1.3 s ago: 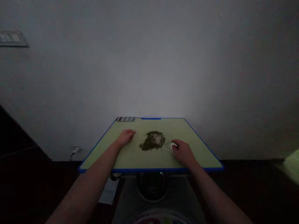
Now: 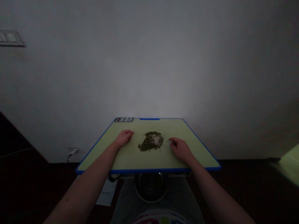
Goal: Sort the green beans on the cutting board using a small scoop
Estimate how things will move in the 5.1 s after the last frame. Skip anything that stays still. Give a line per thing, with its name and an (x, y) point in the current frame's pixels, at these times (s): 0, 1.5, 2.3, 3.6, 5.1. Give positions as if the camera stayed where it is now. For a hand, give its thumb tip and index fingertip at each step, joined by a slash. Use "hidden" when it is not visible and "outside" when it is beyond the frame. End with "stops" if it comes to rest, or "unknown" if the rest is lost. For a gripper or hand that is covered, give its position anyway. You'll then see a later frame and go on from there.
right hand: (172, 144)/(169, 140) (174, 143)/(172, 139) (175, 142)/(174, 139) (177, 142)/(175, 139) (174, 140)/(172, 137)

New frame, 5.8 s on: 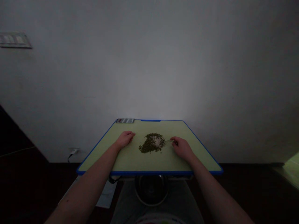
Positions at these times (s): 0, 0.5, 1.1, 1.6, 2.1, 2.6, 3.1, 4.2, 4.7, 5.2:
small clear plastic scoop: (169, 142) (169, 143) (170, 146) (170, 147) (171, 148) (170, 149) (169, 146) (171, 145) (167, 146) (165, 149)
right hand: (174, 143)/(170, 140) (174, 143)/(170, 140) (175, 145)/(171, 143) (176, 147)/(172, 144) (175, 147)/(173, 143) (174, 147)/(172, 143) (174, 146)/(172, 142) (176, 145)/(174, 141) (172, 146)/(169, 143) (171, 148)/(167, 145)

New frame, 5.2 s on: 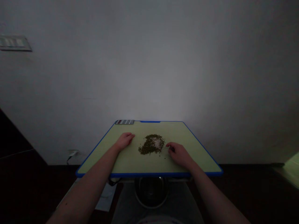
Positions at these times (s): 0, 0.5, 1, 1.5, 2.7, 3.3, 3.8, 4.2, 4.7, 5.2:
small clear plastic scoop: (165, 151) (166, 154) (169, 149) (163, 151) (161, 154) (173, 151) (164, 151) (155, 157) (153, 162) (168, 163)
small cluster of green beans: hidden (161, 157) (156, 161) (156, 161) (156, 161) (156, 161) (156, 161) (155, 162) (155, 169) (154, 169)
right hand: (170, 150)/(166, 147) (172, 155)/(169, 151) (174, 148)/(171, 145) (168, 150)/(165, 147) (166, 153)/(163, 150) (178, 151)/(176, 147) (169, 150)/(165, 148) (161, 155)/(156, 153) (160, 158)/(155, 156) (174, 161)/(171, 158)

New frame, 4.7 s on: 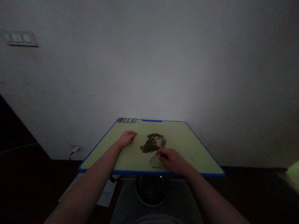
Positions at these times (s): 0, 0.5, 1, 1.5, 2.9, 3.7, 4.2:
small clear plastic scoop: (155, 161) (170, 162) (164, 167) (163, 163) (160, 165) (155, 163) (161, 165)
right hand: (162, 157)/(157, 155) (176, 160)/(173, 158) (171, 165)/(167, 162) (171, 162)/(167, 158) (167, 162)/(163, 159) (162, 160)/(157, 158) (167, 162)/(163, 159)

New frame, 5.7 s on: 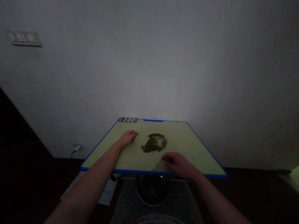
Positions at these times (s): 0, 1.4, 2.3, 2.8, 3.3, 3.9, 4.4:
small clear plastic scoop: (160, 166) (162, 157) (178, 153) (163, 153) (178, 151) (180, 149) (178, 145)
right hand: (168, 164)/(163, 161) (168, 157)/(165, 153) (182, 152)/(181, 149) (168, 153)/(165, 150) (183, 150)/(181, 148) (184, 149)/(183, 146) (184, 145)/(182, 141)

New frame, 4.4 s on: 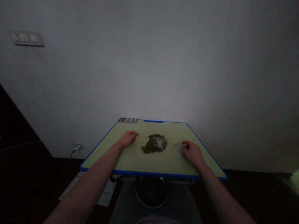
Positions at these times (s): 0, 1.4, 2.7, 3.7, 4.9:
small clear plastic scoop: (178, 147) (178, 145) (173, 146) (174, 132) (167, 150)
right hand: (184, 146)/(182, 143) (183, 145)/(181, 141) (177, 145)/(175, 142) (178, 134)/(176, 130) (174, 149)/(168, 145)

